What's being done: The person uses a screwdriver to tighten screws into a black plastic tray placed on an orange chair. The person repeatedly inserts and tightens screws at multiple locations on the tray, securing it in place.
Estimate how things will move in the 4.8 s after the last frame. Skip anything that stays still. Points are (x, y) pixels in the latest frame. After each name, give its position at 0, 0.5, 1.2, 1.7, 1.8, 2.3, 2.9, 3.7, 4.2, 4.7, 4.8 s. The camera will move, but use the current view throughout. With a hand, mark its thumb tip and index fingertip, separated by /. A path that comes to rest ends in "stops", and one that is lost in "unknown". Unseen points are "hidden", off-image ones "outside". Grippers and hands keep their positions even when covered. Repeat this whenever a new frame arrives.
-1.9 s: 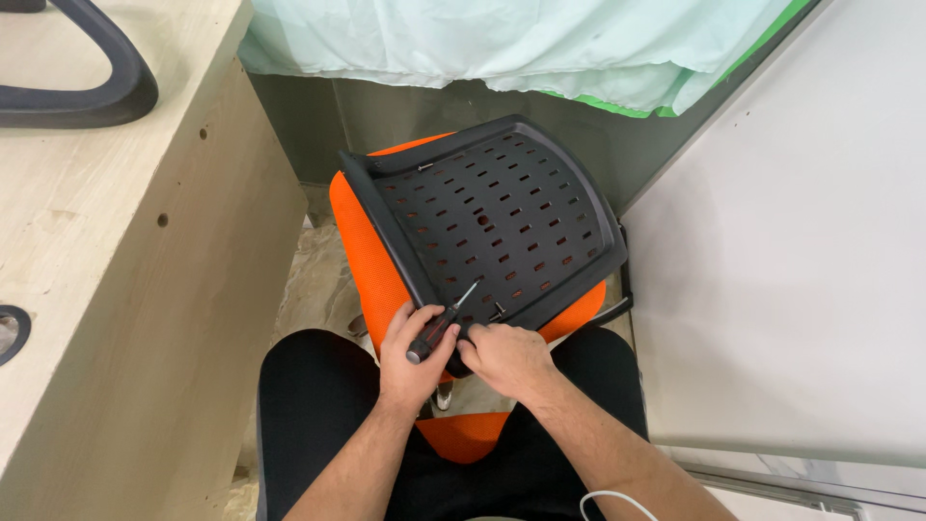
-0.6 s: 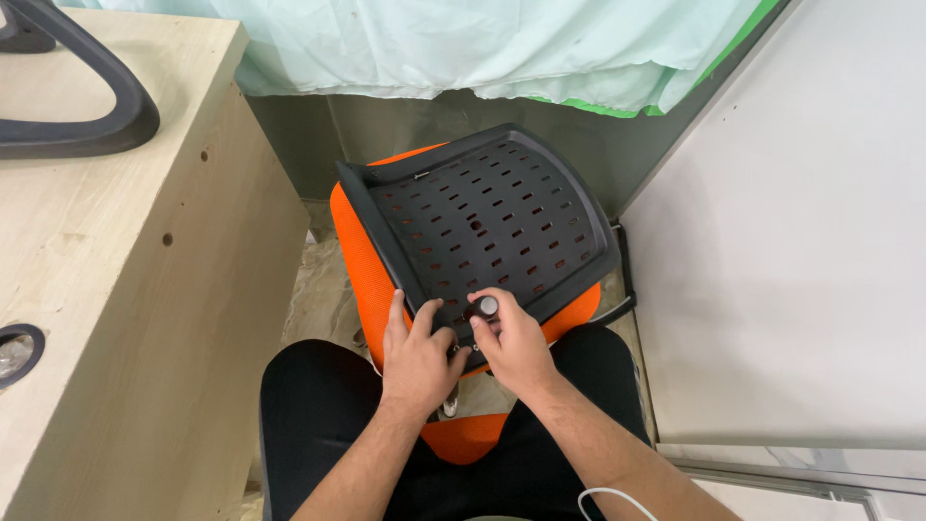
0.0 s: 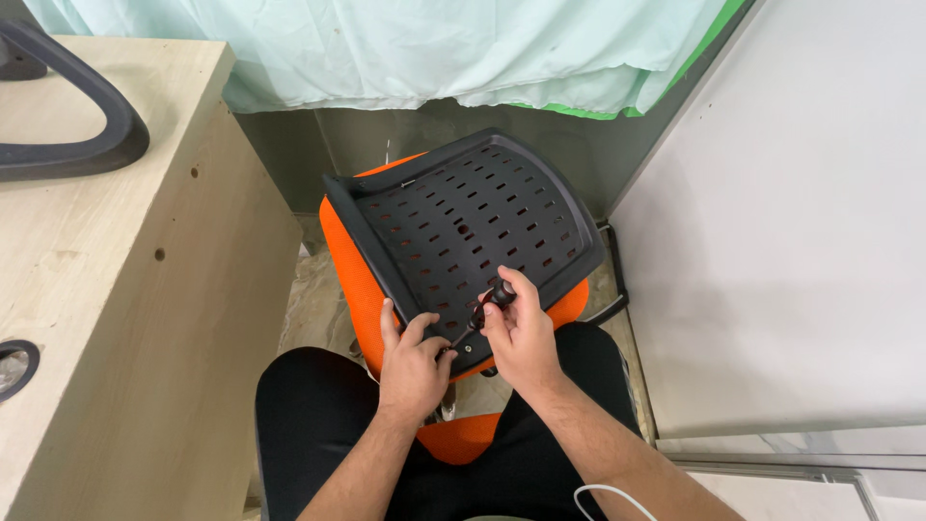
left hand: (451, 354)/(448, 345) (450, 355)/(446, 346) (448, 354)/(446, 346) (458, 359)/(455, 345) (457, 361)/(454, 345) (474, 347)/(468, 317) (461, 335)/(467, 311) (459, 329)/(471, 316) (456, 323)/(469, 313) (413, 302)/(376, 295) (425, 305)/(413, 302)
right hand: (488, 308)/(499, 272) (489, 306)/(501, 269) (484, 306)/(486, 264) (480, 304)/(465, 263) (480, 300)/(471, 259) (474, 310)/(468, 271) (477, 301)/(476, 262) (488, 298)/(470, 273) (480, 297)/(475, 280) (472, 302)/(474, 275) (468, 300)/(471, 273)

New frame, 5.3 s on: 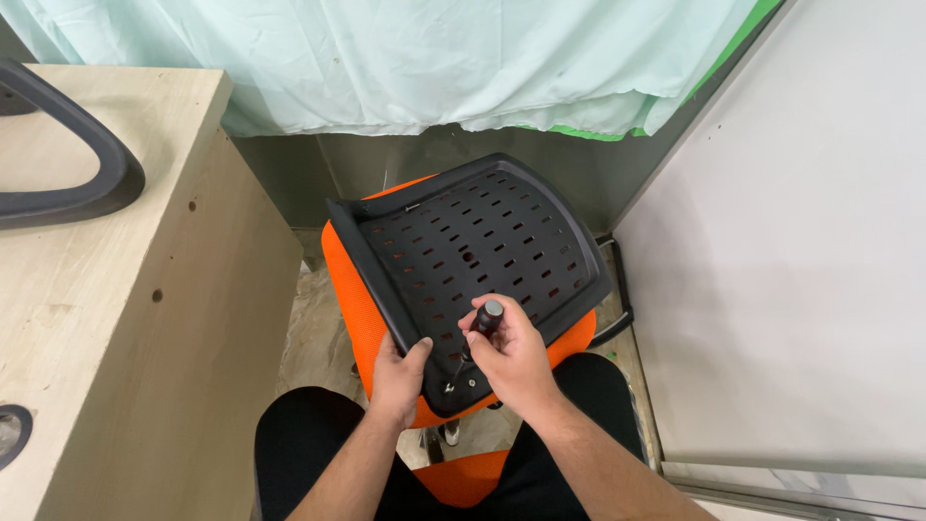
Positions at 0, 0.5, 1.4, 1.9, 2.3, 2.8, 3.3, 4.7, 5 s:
dark-handled screwdriver: (482, 330) (483, 328) (468, 330) (463, 332) (468, 332) (465, 336) stops
left hand: (427, 339)/(420, 323) (432, 337)/(396, 323) (463, 365)/(463, 344) (458, 359)/(465, 339) (465, 366)/(467, 345) (459, 387)/(450, 375) stops
right hand: (470, 337)/(471, 306) (474, 335)/(473, 303) (462, 329)/(467, 301) (471, 329)/(464, 299) (464, 334)/(461, 303) (473, 334)/(453, 298) stops

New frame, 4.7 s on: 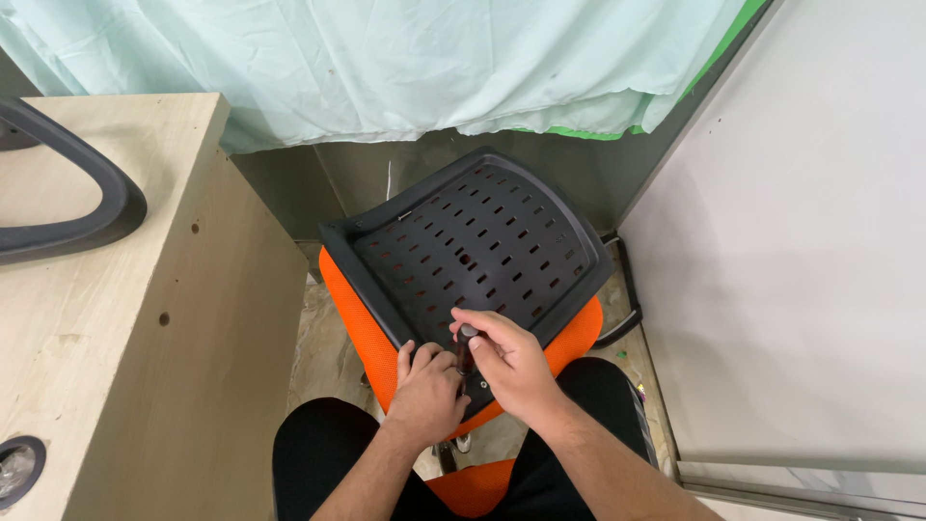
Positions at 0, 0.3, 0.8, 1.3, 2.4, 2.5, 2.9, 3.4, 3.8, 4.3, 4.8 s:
left hand: (463, 404)/(461, 390) (465, 403)/(458, 389) (457, 398)/(460, 391) (464, 394)/(458, 381) (475, 374)/(473, 359) (469, 368)/(478, 356) (473, 376)/(476, 354) (471, 368)/(482, 358) (478, 378)/(478, 355) (469, 366)/(482, 349) (473, 369)/(484, 358)
right hand: (475, 342)/(455, 317) (476, 341)/(452, 314) (463, 353)/(452, 319) (472, 347)/(453, 320) (477, 339)/(474, 312) (487, 336)/(471, 313) (478, 337)/(471, 318) (489, 335)/(469, 318) (478, 337)/(477, 321) (492, 332)/(471, 319) (487, 343)/(470, 318)

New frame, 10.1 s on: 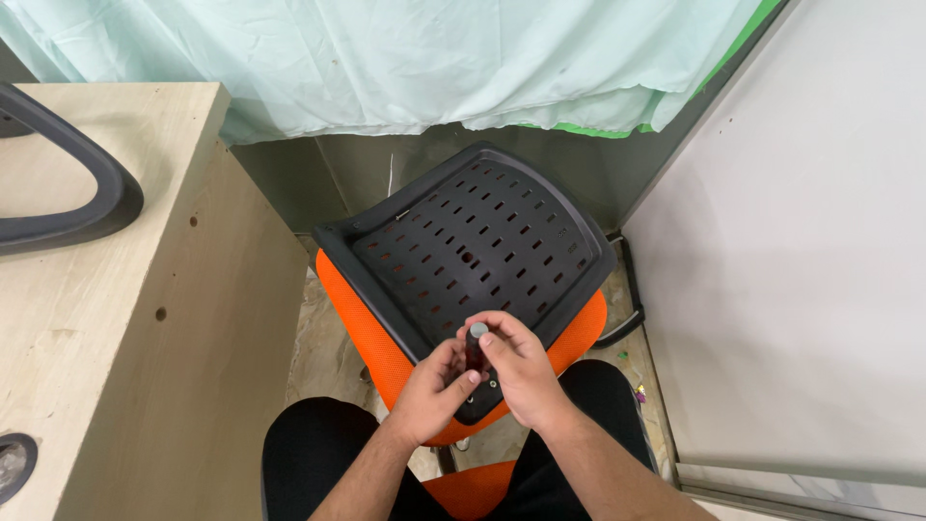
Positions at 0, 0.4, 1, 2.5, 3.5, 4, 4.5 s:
dark-handled screwdriver: (475, 349) (478, 348) (480, 348) (477, 345) (513, 331) (528, 345) (525, 344)
left hand: (475, 374)/(481, 355) (478, 370)/(481, 355) (475, 369)/(481, 356) (481, 373)/(480, 355) (484, 382)/(483, 361) (472, 417)/(477, 397) (464, 420)/(466, 402)
right hand: (484, 333)/(469, 323) (480, 335)/(478, 325) (480, 339)/(473, 323) (474, 348)/(463, 319) (508, 329)/(507, 316) (518, 344)/(520, 334) (515, 345)/(517, 336)

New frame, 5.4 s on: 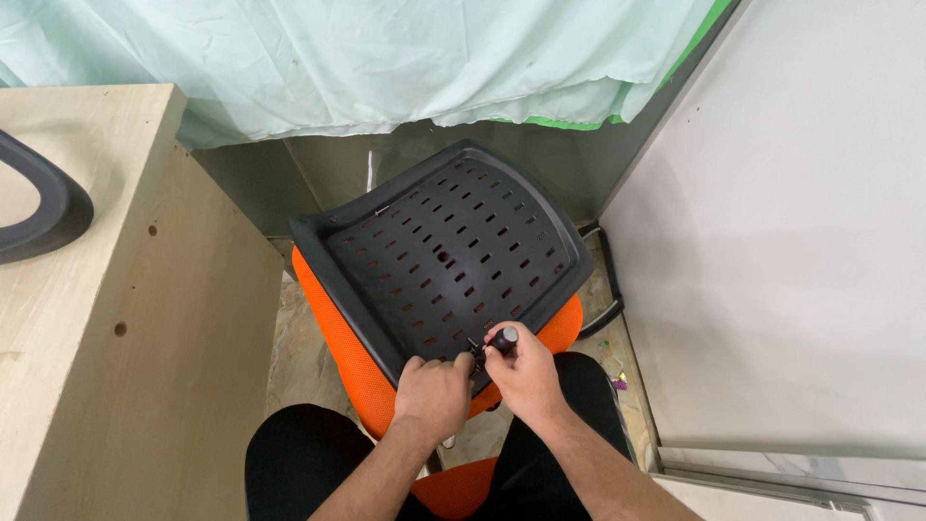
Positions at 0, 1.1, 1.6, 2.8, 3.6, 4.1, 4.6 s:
dark-handled screwdriver: (498, 344) (480, 344) (473, 348) (477, 349) stops
left hand: (466, 388)/(459, 377) (475, 375)/(471, 345) (471, 369)/(467, 342) (472, 364)/(472, 340) (478, 372)/(475, 344) stops
right hand: (488, 352)/(489, 342) (477, 350)/(467, 328) (479, 347)/(465, 324) (487, 343)/(473, 323) (482, 348)/(472, 331) stops

